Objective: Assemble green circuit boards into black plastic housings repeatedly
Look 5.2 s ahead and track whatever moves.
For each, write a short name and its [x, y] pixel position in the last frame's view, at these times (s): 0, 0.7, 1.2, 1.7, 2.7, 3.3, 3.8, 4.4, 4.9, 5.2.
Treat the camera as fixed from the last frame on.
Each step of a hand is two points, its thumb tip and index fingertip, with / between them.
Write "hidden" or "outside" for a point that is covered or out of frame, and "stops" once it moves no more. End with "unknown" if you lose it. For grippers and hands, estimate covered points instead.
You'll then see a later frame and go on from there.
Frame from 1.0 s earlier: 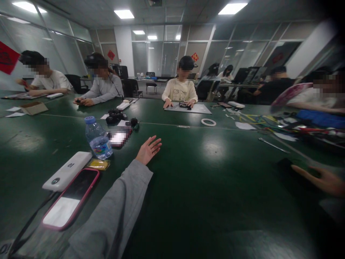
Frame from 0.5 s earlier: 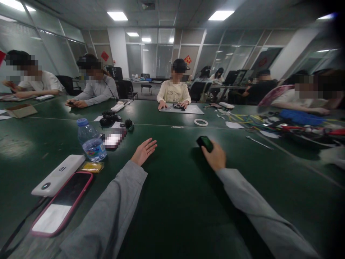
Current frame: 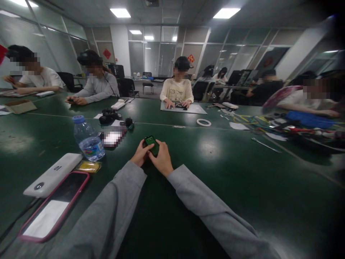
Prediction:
green circuit board with small screen: [151, 145] [151, 148] [153, 145] hidden hidden hidden [159, 143] [159, 143] [157, 144] hidden
right hand: [151, 152]/[156, 141] [153, 149]/[154, 144] [156, 147]/[159, 141] [152, 155]/[151, 143] [155, 148]/[156, 144] [156, 151]/[159, 143] [161, 146]/[165, 143] [160, 147]/[164, 144] [159, 147]/[163, 144] [152, 149]/[156, 147]

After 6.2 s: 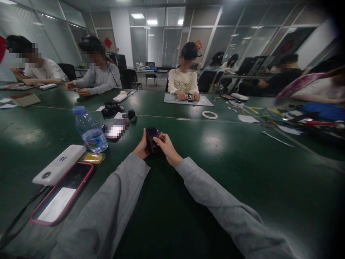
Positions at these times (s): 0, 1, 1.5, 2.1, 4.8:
green circuit board with small screen: hidden hidden [146, 138] [148, 138] [162, 135]
black plastic housing: [153, 140] [153, 137] [156, 129] [161, 135] [312, 173]
right hand: [155, 138]/[159, 138] [148, 143]/[157, 135] [157, 132]/[161, 125] [166, 131]/[162, 133] [157, 142]/[164, 130]

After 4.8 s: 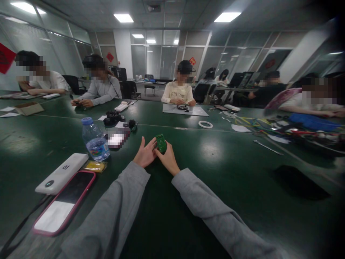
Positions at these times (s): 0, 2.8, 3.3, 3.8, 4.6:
green circuit board with small screen: [161, 144] hidden hidden [304, 168] [272, 165]
black plastic housing: [299, 182] [299, 182] [299, 182] [299, 182] [258, 165]
left hand: [145, 137]/[158, 137] [164, 149]/[163, 156] stops

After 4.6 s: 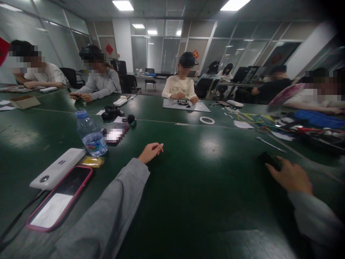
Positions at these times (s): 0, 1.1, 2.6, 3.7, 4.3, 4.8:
green circuit board with small screen: [275, 162] [159, 140] [162, 140] hidden [153, 143] [152, 144]
black plastic housing: [269, 163] [162, 145] [163, 145] [168, 138] [164, 146] [159, 143]
left hand: [163, 145]/[162, 152] [159, 143]/[159, 139] [160, 144]/[157, 137] [160, 142]/[158, 137] [152, 136]/[158, 139] [153, 135]/[162, 138]
right hand: [265, 162]/[277, 157] [167, 140]/[164, 140] [167, 143]/[168, 139] [166, 144]/[171, 136] [162, 147]/[164, 140] [160, 142]/[156, 143]

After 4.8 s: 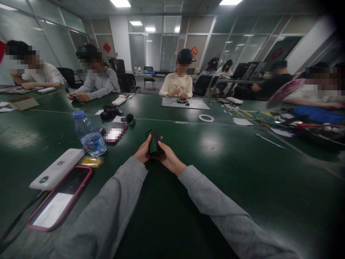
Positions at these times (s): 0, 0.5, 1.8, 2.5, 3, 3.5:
black plastic housing: [157, 142] [155, 144] [158, 138] [171, 137] [209, 148] [302, 174]
left hand: [152, 134]/[160, 137] [147, 134]/[159, 138] [142, 133]/[157, 136] stops
right hand: [159, 141]/[155, 142] [155, 148]/[158, 139] [160, 146]/[160, 136] [169, 143]/[176, 133] unknown

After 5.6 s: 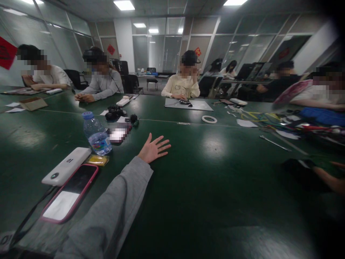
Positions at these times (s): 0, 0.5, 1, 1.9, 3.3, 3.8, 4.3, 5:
green circuit board with small screen: hidden hidden [289, 166] [168, 142] [166, 142] stops
black plastic housing: [303, 175] [303, 175] [280, 167] [172, 147] [168, 148] stops
left hand: [151, 134]/[164, 136] [153, 134]/[165, 136] [154, 134]/[164, 136] [166, 146]/[163, 139] stops

